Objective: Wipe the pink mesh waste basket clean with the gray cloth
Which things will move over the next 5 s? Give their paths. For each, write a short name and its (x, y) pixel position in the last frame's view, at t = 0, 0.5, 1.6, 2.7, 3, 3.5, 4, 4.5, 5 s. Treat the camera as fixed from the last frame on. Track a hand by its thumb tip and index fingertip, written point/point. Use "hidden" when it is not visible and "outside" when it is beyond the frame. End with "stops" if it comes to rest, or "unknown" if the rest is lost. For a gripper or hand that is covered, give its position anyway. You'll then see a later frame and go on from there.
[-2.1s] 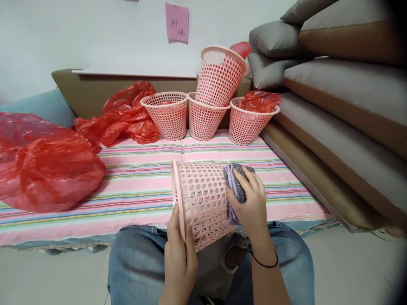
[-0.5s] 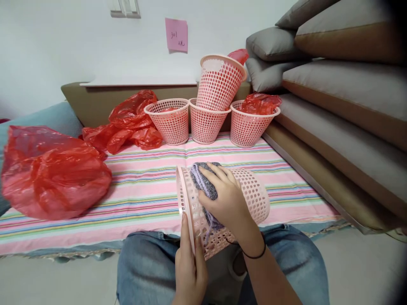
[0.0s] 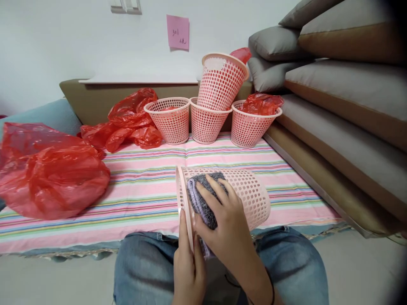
pink mesh waste basket: (224, 205) (222, 207) (224, 206) (221, 210) (222, 209) (223, 209) (224, 212) (230, 211) (226, 207)
gray cloth: (207, 204) (200, 190) (200, 203) (226, 186) (227, 188) (224, 186) (228, 188) (236, 192) (234, 199)
left hand: (195, 238)/(181, 213) (195, 238)/(183, 213) (195, 245)/(185, 219) (196, 247)/(192, 226) (195, 247)/(191, 228) (194, 244)/(191, 228) (204, 228)/(197, 211) (209, 199)/(200, 184) (196, 207)/(188, 192)
right hand: (201, 211)/(195, 183) (195, 188)/(190, 168) (195, 205)/(187, 179) (220, 181)/(214, 164) (221, 182)/(215, 165) (217, 179)/(213, 164) (217, 183)/(208, 166) (223, 189)/(216, 171) (219, 198)/(215, 179)

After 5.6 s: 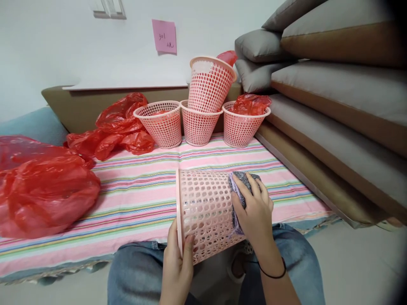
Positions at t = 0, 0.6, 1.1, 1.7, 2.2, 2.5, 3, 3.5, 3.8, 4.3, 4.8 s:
gray cloth: (245, 197) (208, 204) (209, 198) (204, 198) (211, 188) (224, 186) (244, 185) (253, 188) (255, 192) (258, 204) (264, 213)
left hand: (190, 233)/(183, 216) (190, 234)/(184, 217) (192, 229)/(188, 219) (189, 229)/(182, 208) (190, 239)/(187, 222) (190, 242)/(186, 227) (191, 244)/(186, 229) (191, 246)/(186, 232) (191, 247)/(185, 233) (191, 244)/(186, 229) (192, 240)/(187, 224)
right hand: (237, 192)/(234, 176) (194, 207)/(186, 185) (197, 196)/(189, 177) (189, 195)/(182, 174) (203, 183)/(195, 167) (216, 179)/(208, 166) (238, 176)/(231, 165) (246, 180)/(240, 168) (249, 185)/(243, 172) (252, 201)/(249, 185) (253, 213)/(258, 196)

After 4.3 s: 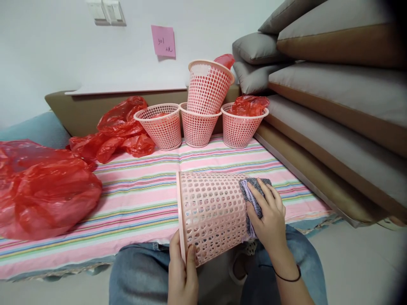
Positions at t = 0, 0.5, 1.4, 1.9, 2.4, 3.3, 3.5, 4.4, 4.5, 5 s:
gray cloth: (255, 203) (261, 212) (206, 215) (204, 197) (207, 192) (200, 191) (205, 188) (246, 183) (246, 182) (253, 191)
left hand: (190, 244)/(185, 229) (191, 239)/(186, 225) (180, 235)/(184, 218) (184, 241)/(186, 223) (184, 243)/(187, 226) (182, 241)/(183, 225) (185, 243)/(188, 226) (185, 246)/(191, 233) (185, 245)/(192, 235) (174, 241)/(182, 242)
right hand: (249, 201)/(247, 185) (251, 212)/(255, 196) (193, 222)/(185, 200) (194, 192)/(186, 176) (197, 186)/(189, 172) (188, 185)/(181, 171) (196, 181)/(188, 168) (238, 173)/(234, 164) (240, 173)/(234, 165) (248, 183)/(246, 171)

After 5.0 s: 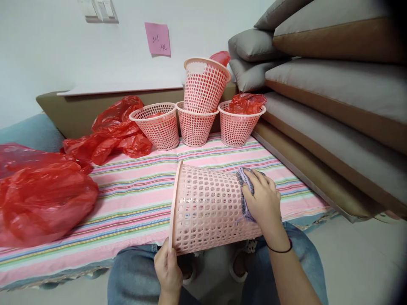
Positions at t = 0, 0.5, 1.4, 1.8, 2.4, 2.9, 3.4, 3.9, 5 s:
pink mesh waste basket: (218, 210) (219, 213) (219, 204) (219, 206) (217, 209) (218, 210) (216, 214) hidden (217, 228)
gray cloth: (251, 191) (258, 204) (259, 203) (255, 192) (242, 189) (204, 205) (216, 193) (237, 191) (224, 209)
left hand: (172, 244)/(181, 244) (178, 218)/(175, 210) (189, 220)/(187, 215) (198, 231)/(196, 229) (197, 242)/(196, 233) (198, 247)/(200, 234) (203, 260)/(206, 252) unknown
right hand: (246, 183)/(244, 170) (254, 200)/(252, 183) (254, 202)/(254, 184) (252, 185)/(250, 171) (237, 182)/(232, 167) (194, 203)/(187, 181) (211, 185)/(204, 168) (232, 183)/(226, 169) (218, 205)/(211, 184)

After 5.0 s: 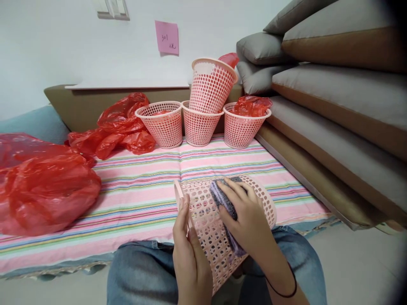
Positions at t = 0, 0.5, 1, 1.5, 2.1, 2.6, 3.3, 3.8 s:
pink mesh waste basket: (223, 226) (223, 225) (223, 219) (222, 221) (222, 221) (223, 222) (220, 217) (217, 217)
gray cloth: (229, 208) (208, 213) (205, 203) (225, 190) (252, 184) (248, 192) (208, 197) (228, 186)
left hand: (192, 228)/(185, 203) (189, 227)/(184, 203) (195, 228)/(192, 207) (197, 233)/(200, 215) (200, 240)/(205, 226) (198, 242)/(206, 228) (193, 239)/(189, 219) (197, 234)/(194, 214)
right hand: (223, 204)/(217, 183) (198, 213)/(189, 189) (195, 198)/(189, 180) (221, 182)/(213, 168) (245, 174)/(239, 165) (242, 185)/(234, 172) (194, 195)/(185, 177) (224, 178)/(215, 165)

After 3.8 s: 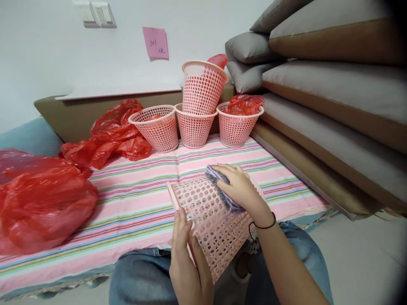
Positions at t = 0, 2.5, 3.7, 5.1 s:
pink mesh waste basket: (215, 221) (226, 224) (219, 221) (221, 225)
gray cloth: (225, 187) (256, 186) (212, 205) (213, 213)
left hand: (195, 240)/(190, 220) (189, 264)/(181, 251) (185, 257)/(182, 246) (188, 199)/(176, 188)
right hand: (220, 180)/(211, 167) (238, 174)/(232, 173) (200, 212)/(186, 199) (199, 217)/(195, 188)

